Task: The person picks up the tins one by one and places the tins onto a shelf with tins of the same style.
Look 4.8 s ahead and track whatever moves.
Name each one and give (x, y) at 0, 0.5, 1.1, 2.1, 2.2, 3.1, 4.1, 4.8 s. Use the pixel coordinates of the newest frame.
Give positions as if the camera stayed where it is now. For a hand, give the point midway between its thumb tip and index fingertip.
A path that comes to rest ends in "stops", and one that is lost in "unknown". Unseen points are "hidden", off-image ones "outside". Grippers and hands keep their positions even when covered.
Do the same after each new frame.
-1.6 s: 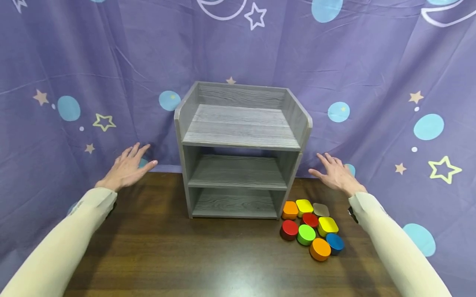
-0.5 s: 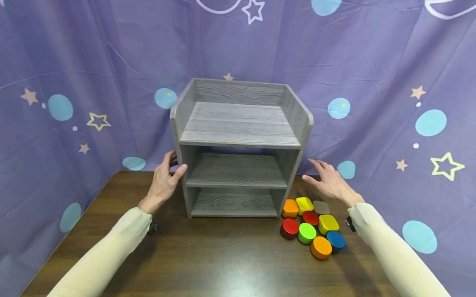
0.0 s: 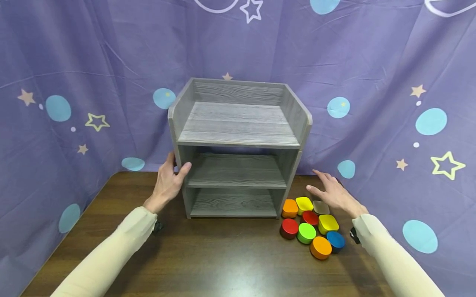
gold square tin: (321, 209) (321, 209) (321, 209) (321, 208) (321, 208) (320, 205) (324, 199) (317, 193)
right hand: (305, 179) (310, 192) (314, 202) (318, 208) (317, 207) (317, 205) (320, 200) (312, 195)

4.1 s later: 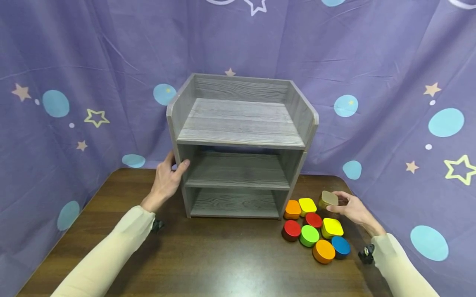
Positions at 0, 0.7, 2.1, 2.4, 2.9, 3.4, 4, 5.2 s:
gold square tin: (328, 200) (322, 196) (240, 175) (223, 156) (203, 135) (198, 129) (195, 127) (191, 127)
right hand: (324, 202) (316, 197) (235, 178) (217, 160) (197, 137) (193, 133) (189, 131) (186, 130)

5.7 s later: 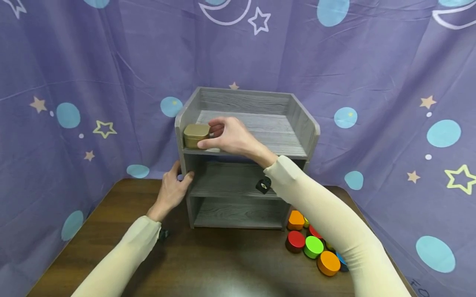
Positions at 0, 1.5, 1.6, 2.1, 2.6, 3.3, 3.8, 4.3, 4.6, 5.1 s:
yellow square tin: (306, 223) (306, 223) (306, 223) (306, 223) (306, 223) (306, 223) (306, 223) (313, 214) (313, 214) (315, 209)
right hand: (198, 134) (293, 194) (298, 196) (317, 198) (316, 207) (311, 216) (307, 214) (308, 216) (307, 216) (309, 212)

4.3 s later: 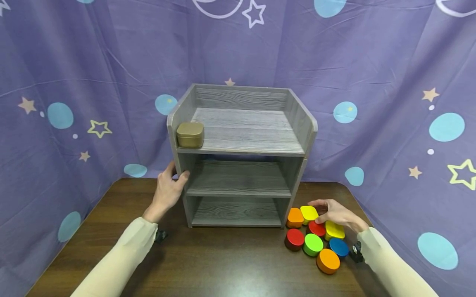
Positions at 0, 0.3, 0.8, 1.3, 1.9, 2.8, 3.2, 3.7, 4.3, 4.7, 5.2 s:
yellow square tin: (309, 214) (309, 214) (311, 209) (311, 209) (313, 207) (317, 200) (309, 205) (296, 204) (275, 191) (261, 177) (243, 151)
right hand: (307, 214) (307, 214) (308, 210) (308, 211) (311, 208) (314, 198) (306, 204) (294, 203) (273, 190) (260, 175) (242, 150)

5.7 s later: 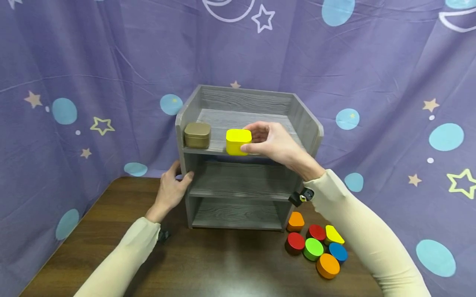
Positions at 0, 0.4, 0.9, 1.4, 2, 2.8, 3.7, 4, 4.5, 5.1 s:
yellow square tin: (239, 142) (231, 140) (227, 139) stops
right hand: (236, 141) (230, 140) (224, 139) (224, 138) (239, 138) (270, 157) (314, 198) (324, 210) (331, 224) (332, 232)

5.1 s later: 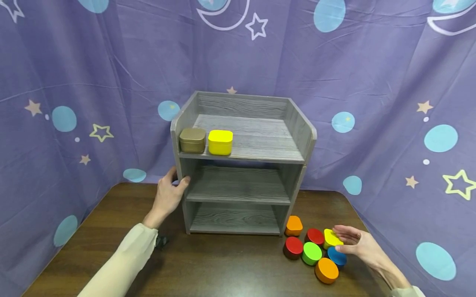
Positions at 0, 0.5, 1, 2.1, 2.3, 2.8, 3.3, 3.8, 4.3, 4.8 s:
yellow square tin: (332, 238) (332, 238) (333, 237) (330, 231) (330, 231) (330, 229) (330, 227) (318, 224) (304, 222) (288, 211)
right hand: (330, 236) (335, 238) (330, 234) (326, 230) (326, 231) (327, 230) (327, 227) (316, 223) (302, 220) (287, 210)

